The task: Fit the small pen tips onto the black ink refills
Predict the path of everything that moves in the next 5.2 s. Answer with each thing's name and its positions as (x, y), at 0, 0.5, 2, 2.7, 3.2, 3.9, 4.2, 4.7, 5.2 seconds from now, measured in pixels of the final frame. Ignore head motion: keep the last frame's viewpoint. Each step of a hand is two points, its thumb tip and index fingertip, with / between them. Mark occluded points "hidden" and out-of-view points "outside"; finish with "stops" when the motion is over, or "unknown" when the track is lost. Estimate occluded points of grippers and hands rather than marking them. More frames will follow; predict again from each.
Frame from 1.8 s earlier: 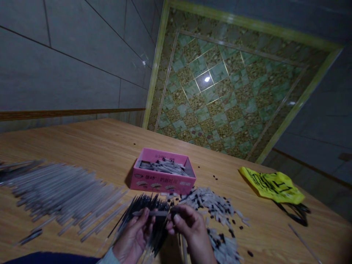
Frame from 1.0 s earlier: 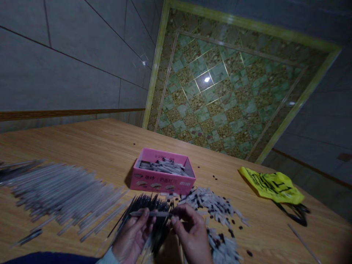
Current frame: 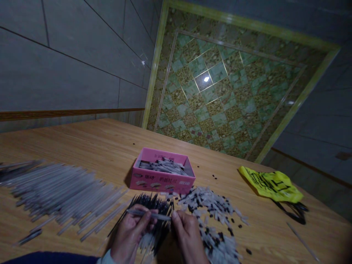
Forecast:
translucent pen barrel: (149, 215) (147, 214) (150, 214) (141, 221) (144, 223) (144, 220) (142, 211) (157, 221) (162, 224)
small translucent pen cap: hidden hidden hidden hidden hidden hidden (166, 219) (183, 205) (175, 211)
left hand: (154, 213)/(147, 213) (154, 212)/(147, 211) (151, 209)/(146, 210) (144, 205)/(150, 208) (148, 208)/(152, 213) (146, 206)/(147, 205) (144, 206)/(140, 204) (161, 220)/(165, 217) (165, 225)/(168, 224)
right hand: (174, 212)/(175, 232) (170, 217)/(172, 229) (166, 224)/(166, 222) (195, 215)/(190, 213) (189, 218)/(183, 217) (184, 214)/(184, 210) (166, 221)/(165, 219) (186, 203)/(181, 201) (178, 209)/(174, 208)

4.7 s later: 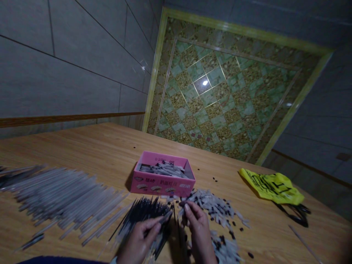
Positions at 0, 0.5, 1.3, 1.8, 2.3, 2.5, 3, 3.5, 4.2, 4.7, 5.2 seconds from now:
translucent pen barrel: (158, 224) (162, 227) (163, 229) (180, 189) (180, 174) hidden hidden hidden hidden hidden hidden
black ink refill: hidden hidden hidden hidden hidden hidden hidden hidden (165, 247) (176, 220) (173, 216)
small translucent pen cap: (183, 208) (175, 214) (173, 224) hidden hidden hidden hidden hidden hidden hidden hidden
left hand: (162, 223)/(166, 220) (166, 228)/(169, 227) (161, 230)/(167, 235) (120, 214)/(125, 206) (115, 219)/(122, 220) (114, 218)/(120, 218) (147, 209)/(147, 209) (146, 209)/(144, 208) (145, 209)/(144, 208) (145, 210)/(144, 208) (143, 214)/(143, 211)
right hand: (186, 205)/(181, 203) (178, 211)/(175, 210) (173, 218)/(175, 232) (195, 197)/(193, 193) (190, 177)/(191, 172) (191, 193)/(190, 188) (188, 222)/(182, 219) (167, 245)/(160, 247) (167, 247)/(162, 250) (176, 218)/(174, 214) (178, 217)/(178, 216)

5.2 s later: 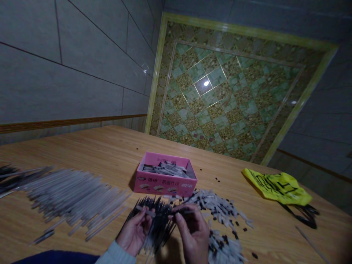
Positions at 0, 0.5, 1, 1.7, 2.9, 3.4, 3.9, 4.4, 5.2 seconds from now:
left hand: (146, 213)/(146, 209) (152, 215)/(151, 212) (147, 214)/(148, 209) (147, 214)/(148, 210) (155, 213)/(150, 210) (158, 214)/(151, 212) (159, 215)/(152, 214) (156, 211)/(150, 212) (157, 212)/(151, 213)
right hand: (179, 214)/(179, 213) (170, 221)/(169, 221) (194, 202)/(192, 197) (202, 228)/(201, 225) (170, 219)/(171, 214) (171, 219)/(171, 219) (171, 215)/(172, 226) (171, 215)/(169, 226) (171, 214)/(170, 223)

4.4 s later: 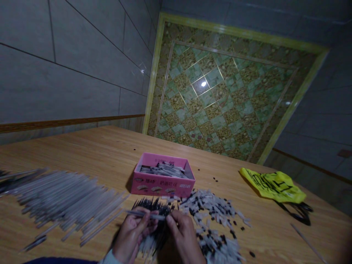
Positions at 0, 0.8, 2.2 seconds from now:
translucent pen barrel: (146, 215) (147, 216) (153, 206)
small pen tip: (166, 219) (166, 220) (158, 191)
left hand: (154, 213)/(147, 214) (155, 214)/(149, 215) (152, 212)/(156, 211)
right hand: (168, 216)/(167, 228) (169, 216)/(168, 225) (200, 217)/(196, 216)

